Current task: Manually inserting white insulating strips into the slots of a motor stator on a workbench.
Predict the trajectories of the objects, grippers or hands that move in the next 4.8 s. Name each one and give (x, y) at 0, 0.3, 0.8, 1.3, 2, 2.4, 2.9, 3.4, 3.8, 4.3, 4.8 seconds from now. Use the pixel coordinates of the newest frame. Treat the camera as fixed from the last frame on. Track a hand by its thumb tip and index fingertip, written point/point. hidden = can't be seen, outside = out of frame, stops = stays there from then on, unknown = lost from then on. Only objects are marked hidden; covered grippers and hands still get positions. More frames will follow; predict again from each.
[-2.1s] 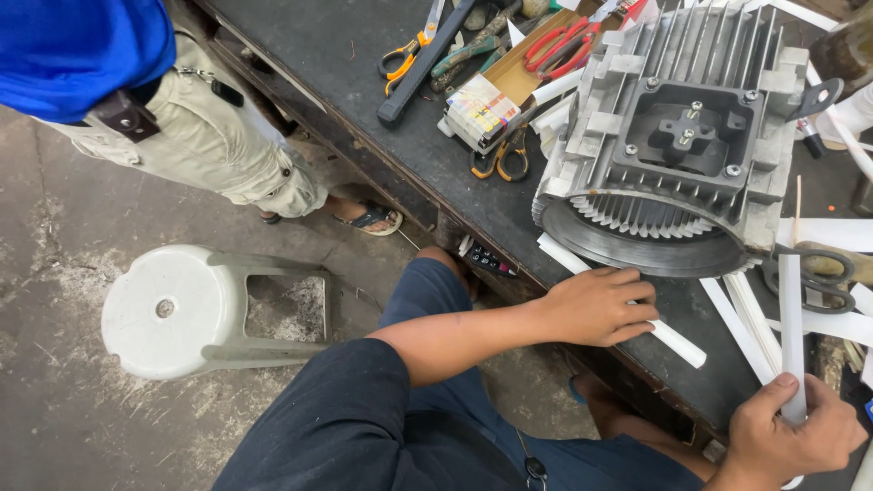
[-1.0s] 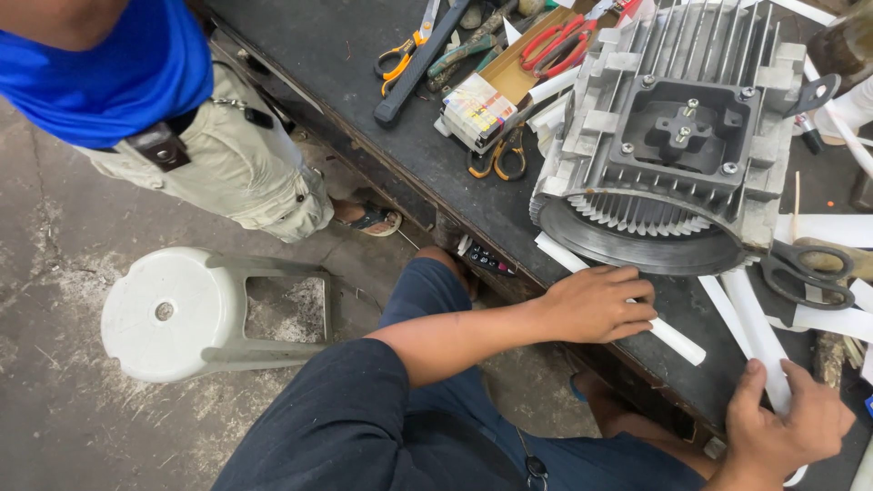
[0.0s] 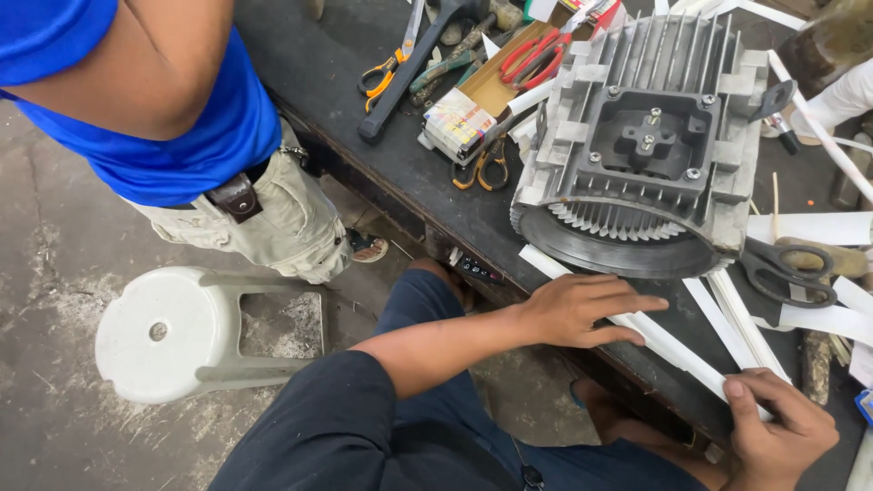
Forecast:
white insulating strip: (679, 351) (682, 353) (668, 344) (658, 343) (651, 337) (646, 330) (658, 334) (651, 334) (653, 335) (666, 342) (674, 350)
left hand: (644, 341)/(662, 303) (639, 329)/(651, 312) (629, 323)/(647, 309) (630, 331)/(650, 315) (629, 328)/(639, 316) (628, 320)/(635, 318) (629, 306)/(631, 306) (640, 329)/(646, 317) (636, 322)/(643, 315) (653, 343)/(655, 319) (655, 324)/(658, 341)
right hand: (726, 373)/(732, 382) (730, 364)/(729, 374) (644, 351)/(670, 331) (636, 333)/(655, 323) (639, 331)/(648, 328) (643, 329)/(650, 329) (646, 334)/(664, 323) (653, 336)/(661, 332) (647, 337)/(662, 328) (668, 351)/(687, 347) (677, 349)/(681, 356)

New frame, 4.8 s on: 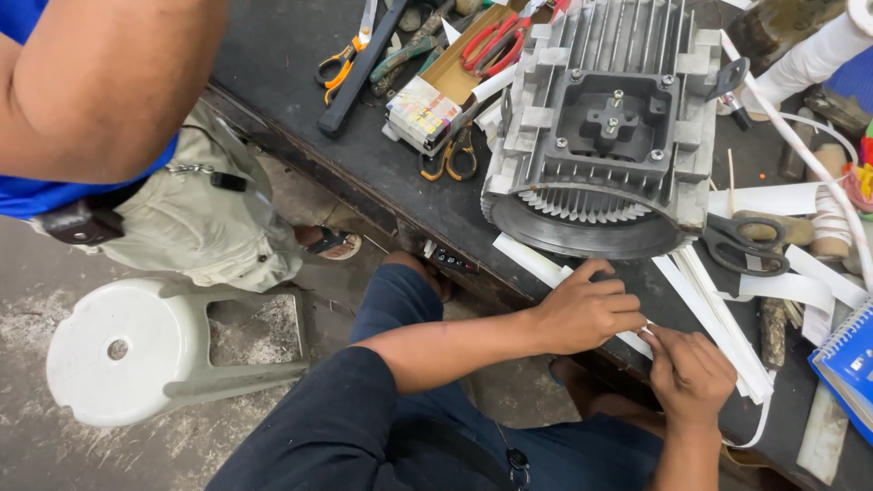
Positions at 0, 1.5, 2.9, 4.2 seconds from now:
left hand: (628, 303)/(632, 320) (645, 330)/(644, 311) (645, 321)/(659, 313) (638, 307)/(648, 314)
right hand: (649, 326)/(654, 332) (667, 332)/(668, 336) (665, 329)/(685, 319) (654, 327)/(667, 318)

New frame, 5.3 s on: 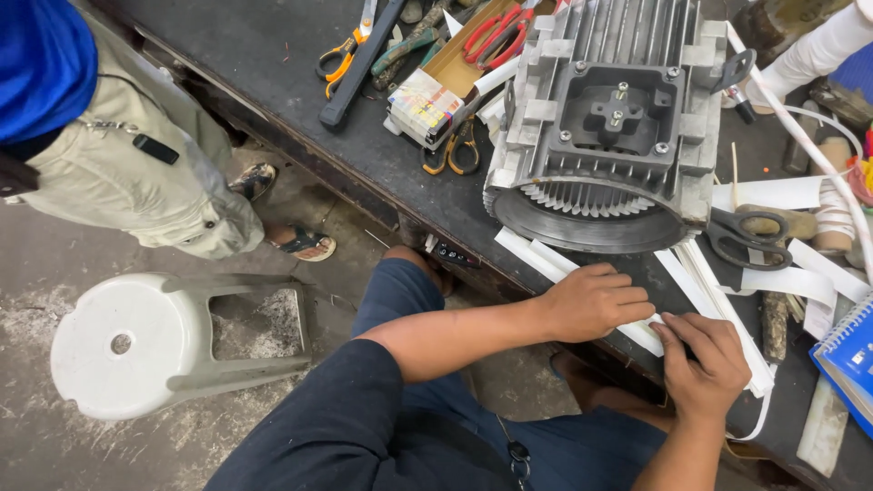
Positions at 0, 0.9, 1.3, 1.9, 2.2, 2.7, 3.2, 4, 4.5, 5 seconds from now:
white insulating strip: (655, 318) (662, 315) (659, 314) (664, 313) (663, 310) (667, 309) (660, 311) (667, 309) (664, 311) (673, 311)
left hand: (634, 298)/(642, 311) (651, 309)/(657, 301) (636, 294)/(646, 302) (636, 292)/(649, 298) (648, 309)/(657, 296) (640, 298)/(656, 293) (641, 300)/(647, 297) (640, 303)/(656, 288) (639, 299)/(652, 295) (627, 288)/(647, 292)
right hand: (659, 319)/(669, 318) (667, 316)/(680, 315) (650, 313)/(670, 307) (667, 314)/(676, 311) (672, 316)/(679, 313) (679, 316)/(687, 314) (667, 314)/(674, 314) (675, 314)/(685, 312) (666, 315)/(674, 312) (677, 313)/(691, 312)

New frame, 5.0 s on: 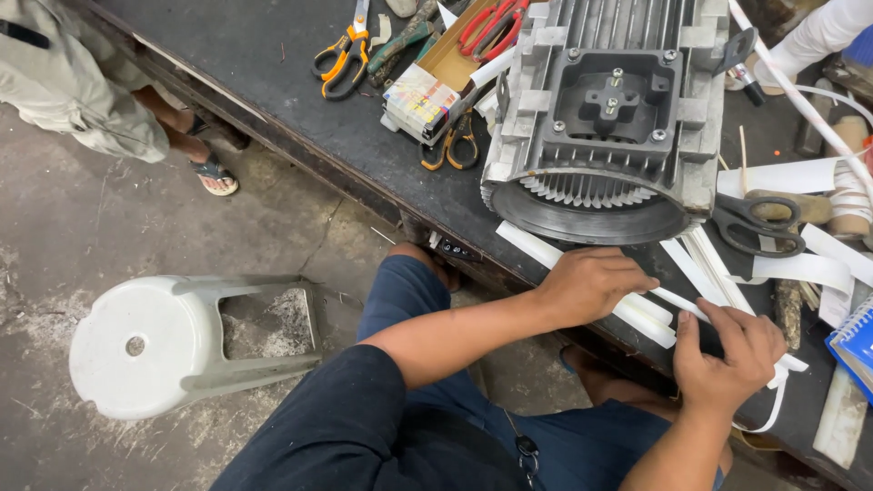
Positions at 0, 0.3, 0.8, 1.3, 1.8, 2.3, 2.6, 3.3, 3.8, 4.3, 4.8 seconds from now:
white insulating strip: (682, 303) (682, 303) (675, 303) (676, 305) (667, 302) (670, 304) (667, 309) (665, 308) (666, 307) (686, 307) (654, 300)
left hand: (634, 279)/(655, 283) (642, 284)/(656, 284) (657, 305)/(668, 285) (651, 302)/(657, 286) (653, 301)/(662, 283) (651, 300)/(660, 287) (649, 309)/(657, 297) (649, 308)/(655, 296) (645, 305)/(656, 294) (653, 299)/(655, 287) (606, 283)/(613, 273)
right hand: (687, 304)/(701, 303) (689, 304)/(702, 303) (679, 305)/(686, 307) (668, 304)/(686, 300) (675, 305)/(679, 306) (675, 305)/(684, 308) (665, 307)/(671, 305) (669, 308)/(672, 315) (668, 306)/(673, 307) (692, 308)/(706, 303) (680, 312)/(688, 302)

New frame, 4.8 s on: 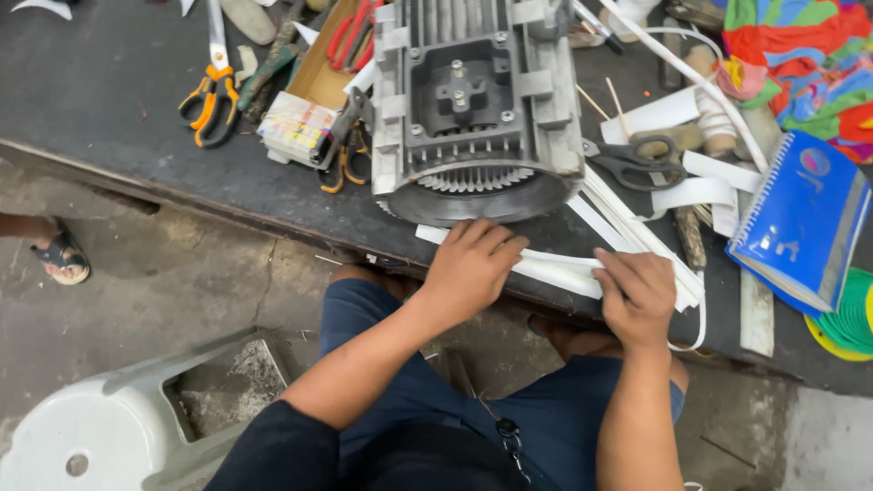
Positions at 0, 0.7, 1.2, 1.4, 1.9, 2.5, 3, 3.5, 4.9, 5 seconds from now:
white insulating strip: (566, 261) (528, 256) (529, 255) (540, 259) (517, 260) (517, 260) hidden hidden hidden hidden
white insulating strip: hidden hidden (624, 216) (621, 216) (623, 221) (615, 248) (599, 266) (578, 266) stops
left hand: (520, 257)/(524, 245) (506, 253)/(516, 241) (511, 256)/(517, 243) (528, 265)/(535, 245) (559, 269)/(554, 260) (555, 266)/(557, 222) (553, 262)/(564, 243) (555, 265)/(561, 247) stops
right hand: (593, 264)/(597, 253) (555, 266)/(556, 253) (658, 252)/(666, 239) (658, 255)/(657, 242) (675, 260)/(664, 240) (658, 266)/(657, 268) (630, 280)/(647, 265) (561, 260)/(568, 252) stops

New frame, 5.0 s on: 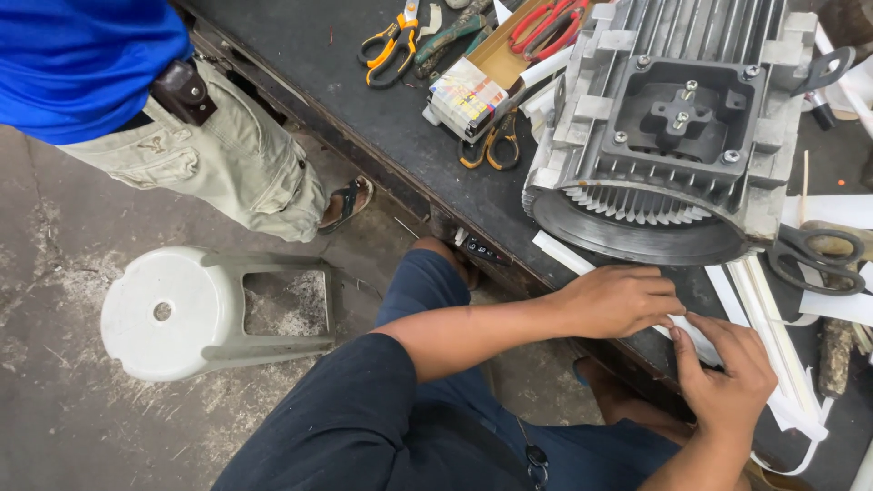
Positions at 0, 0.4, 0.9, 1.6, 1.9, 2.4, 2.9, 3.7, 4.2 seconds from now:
left hand: (670, 325)/(678, 309) (666, 320)/(672, 313) (671, 323)/(675, 314) (672, 323)/(673, 315) (678, 315)/(679, 304) (673, 321)/(680, 322) (671, 316)/(680, 314) (686, 328)/(686, 315) (691, 317)/(689, 312)
right hand: (678, 322)/(690, 317) (689, 323)/(689, 324) (684, 324)/(693, 325) (692, 326)/(694, 331) (699, 330)/(722, 326) (692, 332)/(691, 340) (701, 330)/(702, 341) (706, 339)/(712, 343) (714, 342)/(731, 339)

